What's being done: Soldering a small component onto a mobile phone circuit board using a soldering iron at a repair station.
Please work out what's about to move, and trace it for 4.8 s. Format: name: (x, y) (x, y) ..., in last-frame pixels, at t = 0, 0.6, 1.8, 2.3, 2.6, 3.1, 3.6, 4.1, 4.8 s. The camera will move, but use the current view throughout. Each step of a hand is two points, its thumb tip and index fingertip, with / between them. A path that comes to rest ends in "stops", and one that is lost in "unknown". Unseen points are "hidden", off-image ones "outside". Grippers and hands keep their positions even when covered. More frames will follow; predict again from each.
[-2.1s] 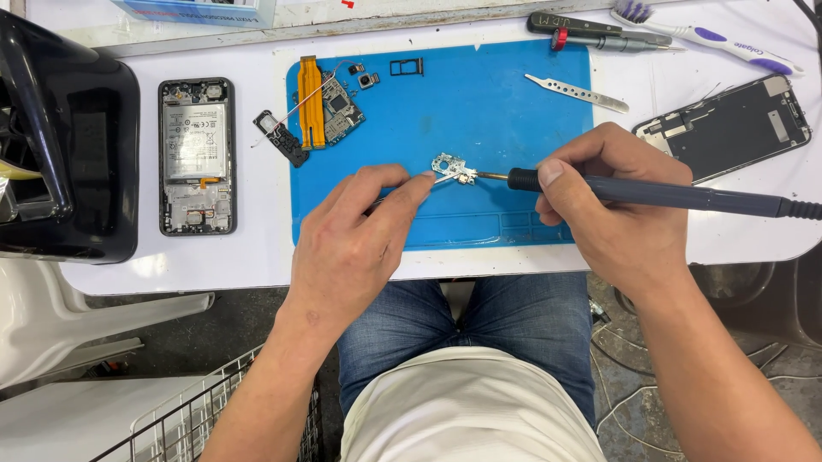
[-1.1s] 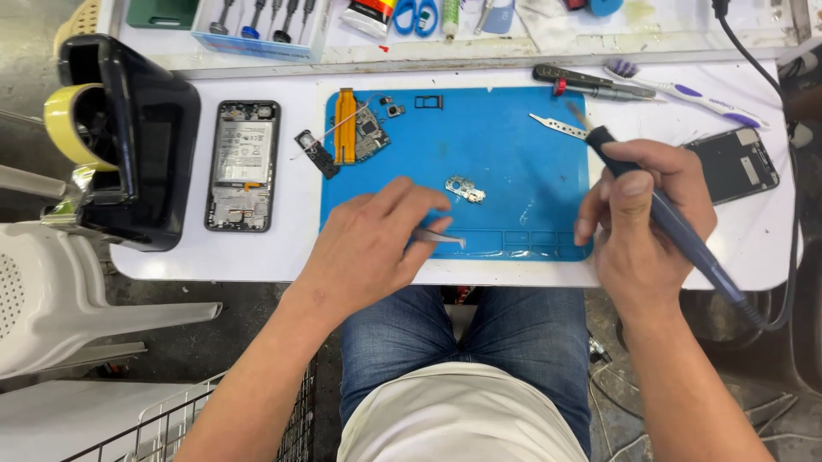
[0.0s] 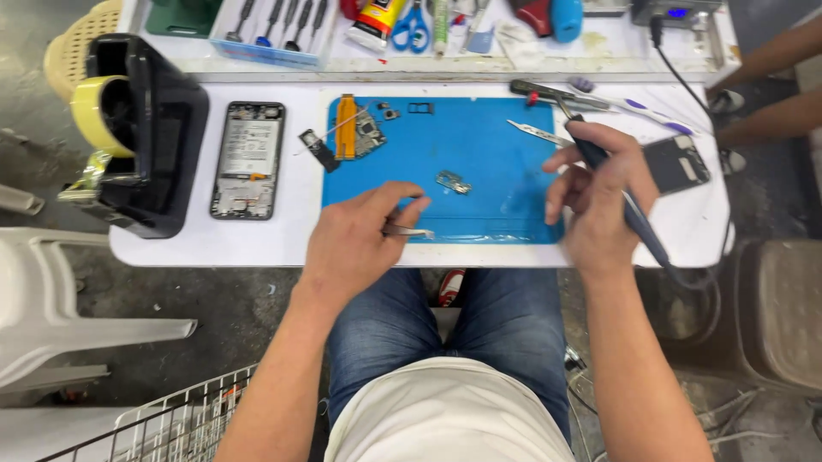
gray soldering iron: (618, 193) (602, 188) (601, 179) (609, 178) (540, 177) (489, 172) (487, 173) (494, 173) (545, 209)
curved metal tweezers: (403, 231) (394, 224) hidden (509, 120) (442, 162) (405, 167) (407, 166) (424, 159) (442, 199)
small green circuit board: (452, 182) (452, 182) (452, 182) (452, 182) (452, 182) (439, 175) (439, 175) (441, 179) (482, 207)
left hand: (420, 209)/(418, 197) (417, 203)/(418, 191) (425, 107)/(421, 96) (499, 122)/(513, 106) (430, 169)/(438, 153) (396, 175)/(404, 162) (399, 174)/(403, 157) (415, 169)/(423, 156) (431, 202)/(439, 192)
right hand: (616, 159)/(572, 128) (566, 153)/(546, 137) (576, 164)/(572, 137) (561, 167)/(578, 138) (494, 185)/(504, 145) (453, 187)/(456, 146) (451, 190)/(453, 147) (456, 191)/(460, 147) (492, 228)/(506, 181)

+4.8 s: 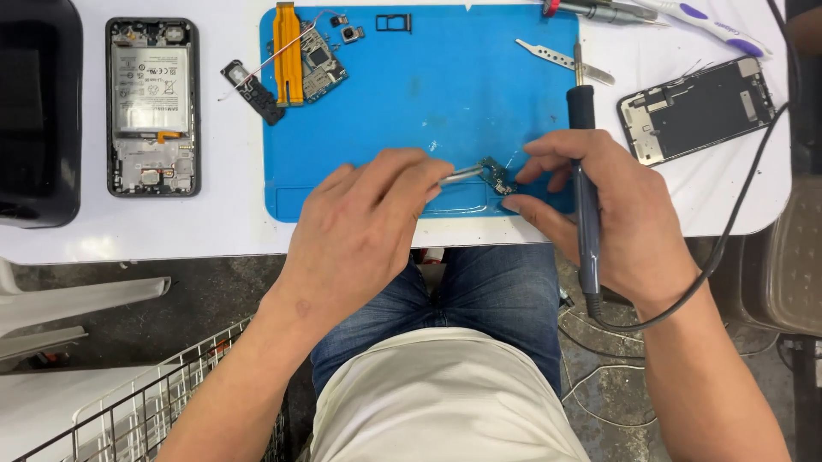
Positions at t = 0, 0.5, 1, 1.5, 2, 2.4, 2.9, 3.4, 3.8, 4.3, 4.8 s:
gray soldering iron: (586, 186) (582, 178) (576, 185) (576, 185) (564, 190) (643, 193) (691, 242) (693, 250) (685, 251) stops
curved metal tweezers: (448, 178) (450, 188) (463, 185) (454, 179) (460, 188) (464, 192) (465, 183) (471, 185) stops
left hand: (433, 184)/(444, 168) (430, 186)/(470, 180) (443, 187)/(472, 179) (433, 179)/(466, 169) (435, 187)/(475, 181) (442, 188)/(473, 185) (444, 182)/(476, 176) (447, 181)/(483, 180) stops
right hand: (511, 208)/(535, 146) (531, 184)/(533, 145) (526, 194)/(517, 158) (522, 201)/(518, 154) (526, 196)/(506, 152) (598, 178)/(561, 132) (611, 205)/(611, 183) (603, 206)/(596, 195) (594, 206)/(588, 197) stops

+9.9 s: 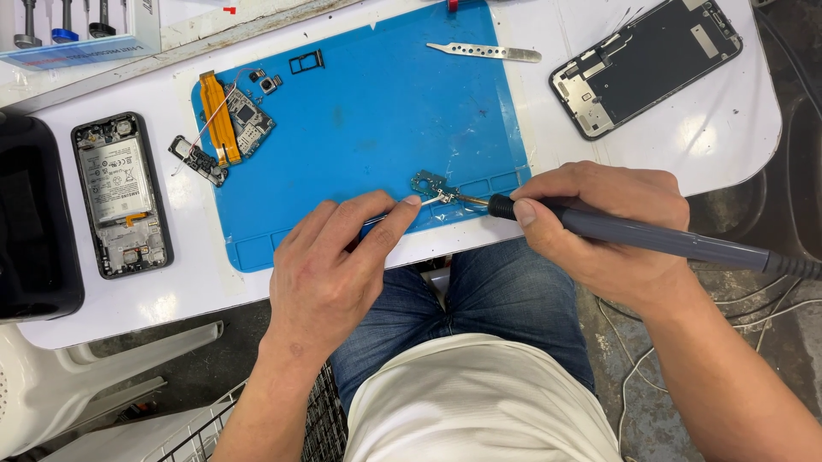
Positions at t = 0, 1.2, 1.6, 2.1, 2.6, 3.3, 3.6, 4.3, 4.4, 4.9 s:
gray soldering iron: (629, 232) (624, 235) (628, 234) (612, 234) (607, 240) (598, 230) stops
left hand: (363, 212)/(412, 204) (376, 212)/(409, 205) (370, 210)/(408, 204) (373, 206)/(414, 197) (377, 207)/(415, 195) (387, 215)/(416, 198) (388, 212)/(415, 199) stops
right hand: (522, 201)/(522, 196) (526, 201)/(527, 192) (531, 199)/(531, 190) (523, 204)/(522, 204) (523, 211)/(520, 209) (512, 216)/(510, 198) (514, 224)/(512, 197) (513, 222)/(510, 195) (514, 219)/(512, 196) (513, 226)/(508, 200)

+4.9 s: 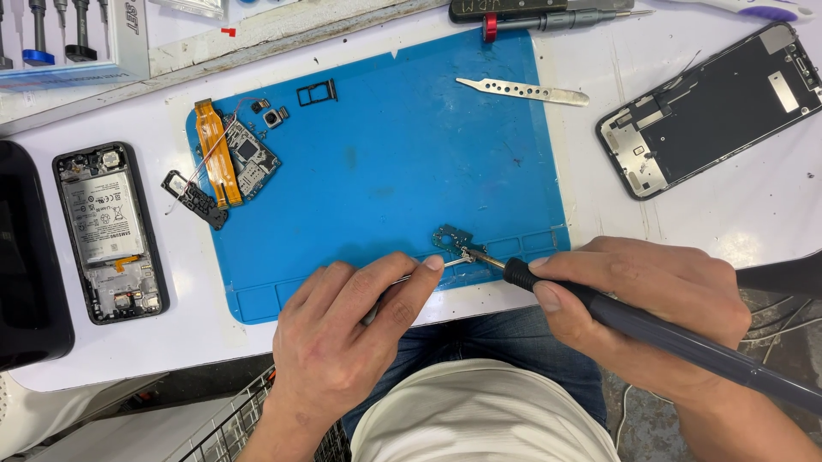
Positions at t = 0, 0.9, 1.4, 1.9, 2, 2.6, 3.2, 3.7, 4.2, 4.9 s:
gray soldering iron: (646, 326) (661, 337) (661, 341) (661, 340) (662, 339) (671, 335) stops
left hand: (404, 273)/(435, 262) (387, 272)/(428, 260) (384, 270)/(429, 257) (381, 270)/(428, 257) (383, 270)/(429, 258) (377, 279)/(426, 266) stops
right hand: (546, 302)/(542, 270) (557, 289)/(554, 278) (554, 288)/(552, 282) (555, 293)/(555, 278) (556, 294)/(553, 278) (564, 287)/(562, 278) (563, 285)/(563, 277) (563, 288)/(562, 277) stops

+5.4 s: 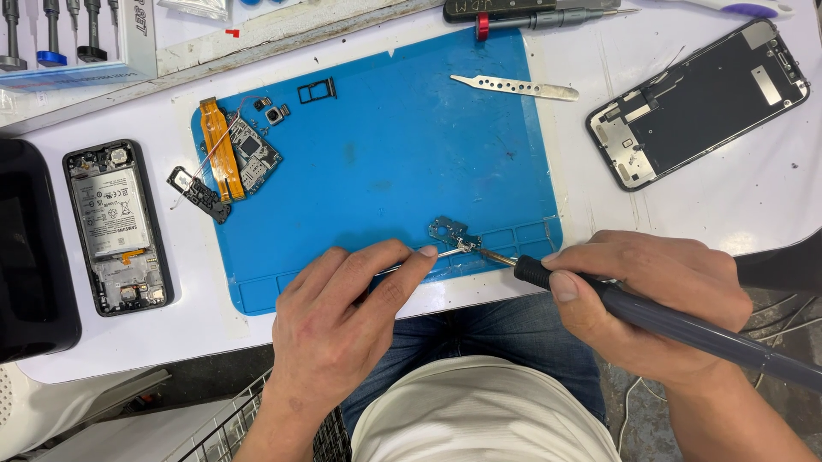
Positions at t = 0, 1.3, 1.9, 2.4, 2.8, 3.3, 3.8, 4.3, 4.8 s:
gray soldering iron: (658, 320) (672, 318) (671, 315) (647, 313) (641, 311) (649, 314) (648, 314) (650, 314) (658, 315)
left hand: (382, 261)/(428, 252) (377, 260)/(429, 253) (380, 259)/(430, 254) (396, 261)/(431, 249) (401, 259)/(427, 250) (379, 257)/(423, 250) (370, 258)/(421, 247) (376, 257)/(421, 249) (386, 260)/(427, 252)
right hand: (554, 273)/(555, 262) (566, 267)/(561, 258) (562, 263)/(557, 260) (557, 273)/(553, 263) (559, 276)/(557, 262) (561, 279)/(559, 263) (555, 281)/(553, 264) (558, 283)/(554, 263) (568, 281)/(567, 258)

